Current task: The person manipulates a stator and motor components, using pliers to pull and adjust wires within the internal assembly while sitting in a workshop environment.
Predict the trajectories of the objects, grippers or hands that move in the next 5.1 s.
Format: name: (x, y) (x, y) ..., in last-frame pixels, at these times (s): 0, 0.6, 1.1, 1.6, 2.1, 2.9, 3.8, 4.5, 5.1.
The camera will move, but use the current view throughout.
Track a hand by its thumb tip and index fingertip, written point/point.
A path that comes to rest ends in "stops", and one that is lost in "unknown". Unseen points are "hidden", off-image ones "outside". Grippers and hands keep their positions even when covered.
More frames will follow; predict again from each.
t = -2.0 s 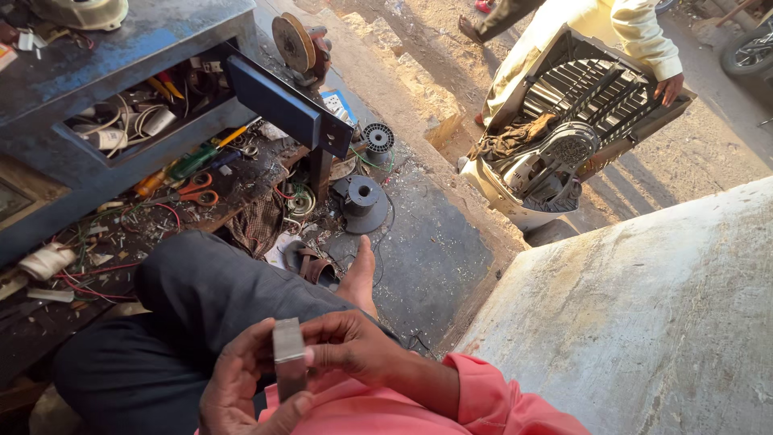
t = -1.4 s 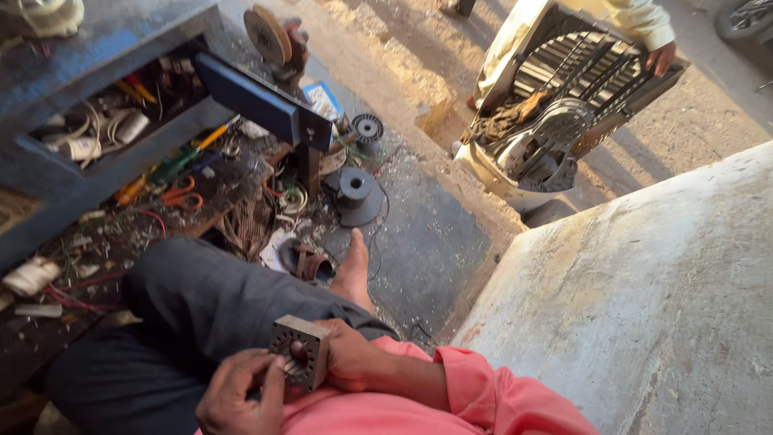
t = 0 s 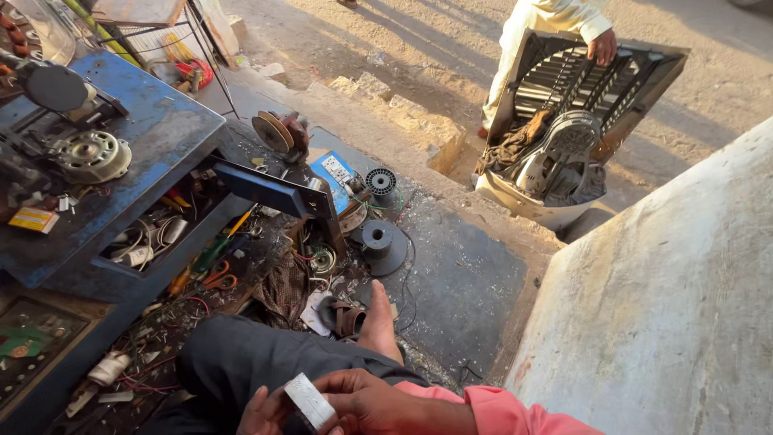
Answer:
square metal stator core: (308, 405) (332, 374) (290, 405) (302, 405) (305, 409) (343, 366) (339, 380) (325, 375) (328, 380)
small white insulation strip: hidden hidden hidden hidden hidden hidden hidden (227, 411) (80, 112)
left hand: (262, 387)/(289, 367) (347, 397)/(340, 366) outside/(247, 390) outside/(271, 386) outside/(277, 390) (299, 395)/(288, 382) (313, 412)/(310, 391) (215, 416)/(214, 410) (78, 126)/(86, 141)
right hand: (313, 396)/(297, 395) (335, 399)/(321, 384) (334, 370)/(314, 389) (333, 382)/(312, 393) (328, 387)/(307, 403) (329, 361)/(312, 357) (328, 373)/(322, 376) (317, 370)/(312, 371) (308, 369)/(301, 368)

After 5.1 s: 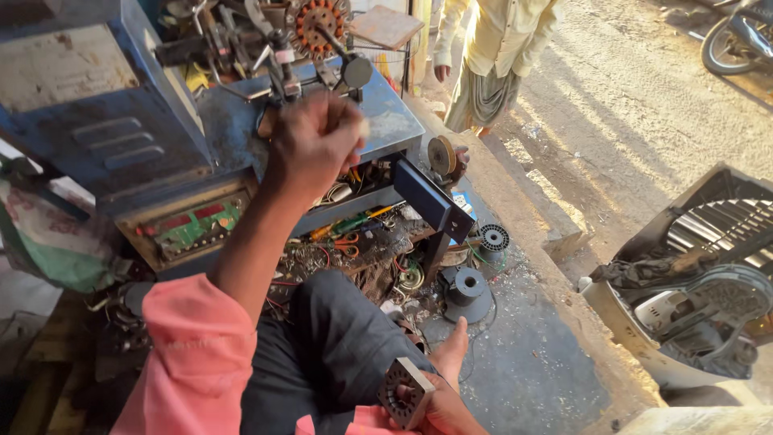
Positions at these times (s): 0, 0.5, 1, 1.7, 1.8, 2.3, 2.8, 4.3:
square metal stator core: (406, 393) (416, 391) (419, 395) (416, 400) (416, 397) (428, 408) (413, 390) (410, 402)
small white insulation strip: (364, 128) (383, 374) (387, 374) hidden hidden hidden (368, 380) hidden
left hand: (359, 136)/(356, 146) (375, 376)/(377, 370) (386, 386)/(385, 374) (376, 371)/(376, 366) (364, 350)/(366, 349) (370, 145)/(366, 155) (362, 381)/(363, 378) (363, 396)/(363, 383)
right hand: (394, 374)/(387, 370) (407, 387)/(395, 378) (408, 395)/(394, 378) (401, 404)/(390, 382) (402, 400)/(391, 379) (417, 405)/(407, 388) (412, 383)/(396, 373) (397, 398)/(386, 383)

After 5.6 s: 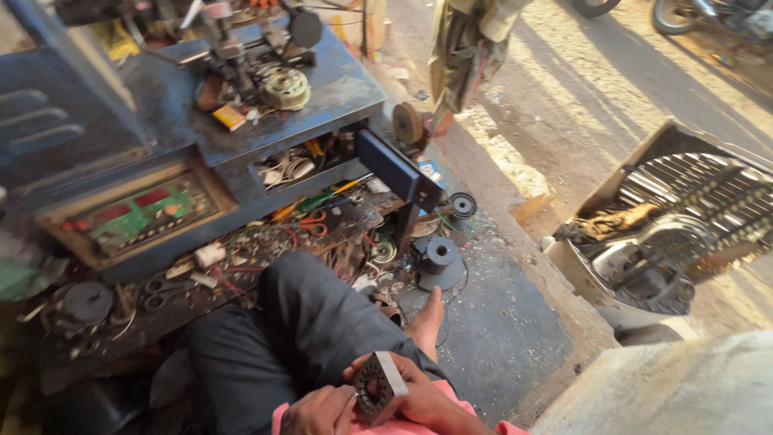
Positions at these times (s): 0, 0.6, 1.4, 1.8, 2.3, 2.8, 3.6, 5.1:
square metal stator core: (378, 387) (375, 390) (375, 400) (381, 389) (380, 373) (391, 363) (355, 415) (383, 385)
left hand: (350, 401)/(348, 391) (351, 396)/(348, 388) (353, 395)/(350, 391) (352, 385)/(351, 380) (352, 375)/(349, 373) (313, 364)/(315, 356) (348, 381)/(352, 373) (357, 381)/(358, 368)
right hand: (368, 400)/(358, 370) (367, 393)/(355, 371) (366, 399)/(355, 379) (374, 388)/(362, 369) (373, 365)/(363, 352) (388, 340)/(369, 337) (354, 403)/(341, 366) (372, 371)/(360, 371)

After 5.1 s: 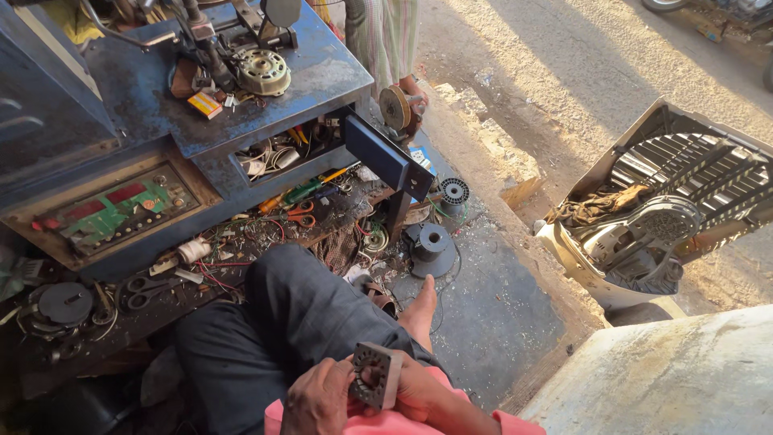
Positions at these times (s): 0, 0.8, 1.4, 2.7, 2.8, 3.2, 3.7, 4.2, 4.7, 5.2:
square metal stator core: (374, 376) (385, 369) (383, 366) (377, 365) (377, 363) (378, 363) (343, 359) (350, 359) (331, 365) (336, 376)
left hand: (348, 373)/(348, 361) (350, 372)/(345, 367) (349, 381)/(345, 377) (342, 371)/(340, 364) (342, 371)/(339, 365) (345, 374)/(343, 360) (358, 385)/(339, 357) (360, 386)/(346, 358) (346, 390)/(335, 366) (345, 395)/(337, 367)
right hand: (363, 362)/(351, 363) (370, 366)/(355, 358) (372, 365)/(360, 360) (369, 358)/(351, 356) (370, 356)/(350, 354) (370, 355)/(352, 354) (365, 355)/(347, 349) (366, 350)/(348, 350) (356, 358)/(343, 355) (357, 377)/(341, 359)

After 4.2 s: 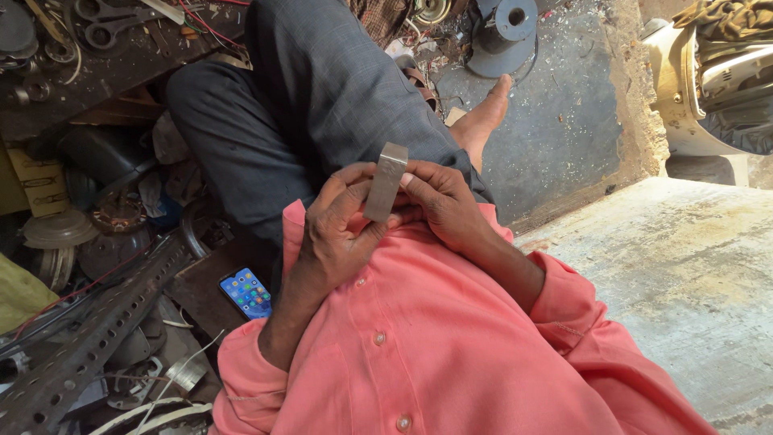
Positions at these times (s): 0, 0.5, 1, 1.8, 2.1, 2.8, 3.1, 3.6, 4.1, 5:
square metal stator core: (385, 182) (361, 184) (362, 195) (386, 206) (385, 209) (346, 221) (345, 221) (360, 213) (374, 206) (389, 226)
left hand: (394, 218)/(384, 183) (377, 218)/(367, 188) (369, 217)/(365, 186) (363, 202)/(359, 192) (355, 198)/(351, 196) (366, 218)/(359, 171) (337, 198)/(329, 168) (357, 228)/(349, 198) (346, 203)/(342, 186) (390, 243)/(390, 180)
right hand: (405, 177)/(381, 170) (391, 183)/(375, 174) (387, 203)/(370, 178) (383, 201)/(377, 156) (381, 207)/(371, 161) (367, 221)/(354, 181) (373, 233)/(349, 209) (366, 222)/(344, 200) (375, 197)/(362, 192) (378, 213)/(366, 201)

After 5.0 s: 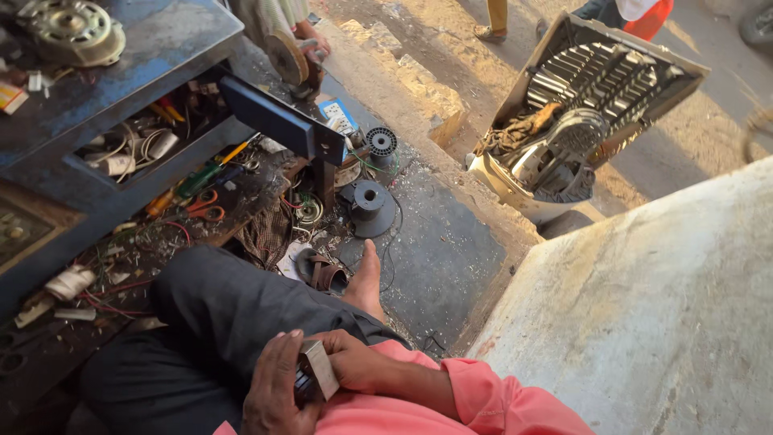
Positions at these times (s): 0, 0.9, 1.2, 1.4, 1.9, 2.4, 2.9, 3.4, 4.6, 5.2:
square metal stator core: (314, 372) (315, 378) (263, 381) (262, 389) (246, 400) (342, 352) (324, 367) (320, 380) (300, 372) (316, 340)
small white insulation strip: hidden hidden (335, 325) (327, 347) (325, 365) hidden hidden hidden hidden hidden
left hand: (323, 387)/(292, 335) (326, 386)/(287, 336) (300, 427)/(249, 347) outside/(244, 350) outside/(228, 359) (310, 403)/(262, 349) (309, 400)/(274, 344) (321, 396)/(270, 351) (313, 385)/(260, 348) (311, 375)/(277, 358)
right hand: (302, 366)/(287, 361) (322, 349)/(316, 345) (350, 311)/(346, 307) (336, 328)/(330, 322) (320, 344)/(306, 348) (324, 349)/(315, 355) (317, 364)/(308, 374) (306, 373)/(309, 366) (322, 310)/(306, 350) (335, 282)/(279, 331)

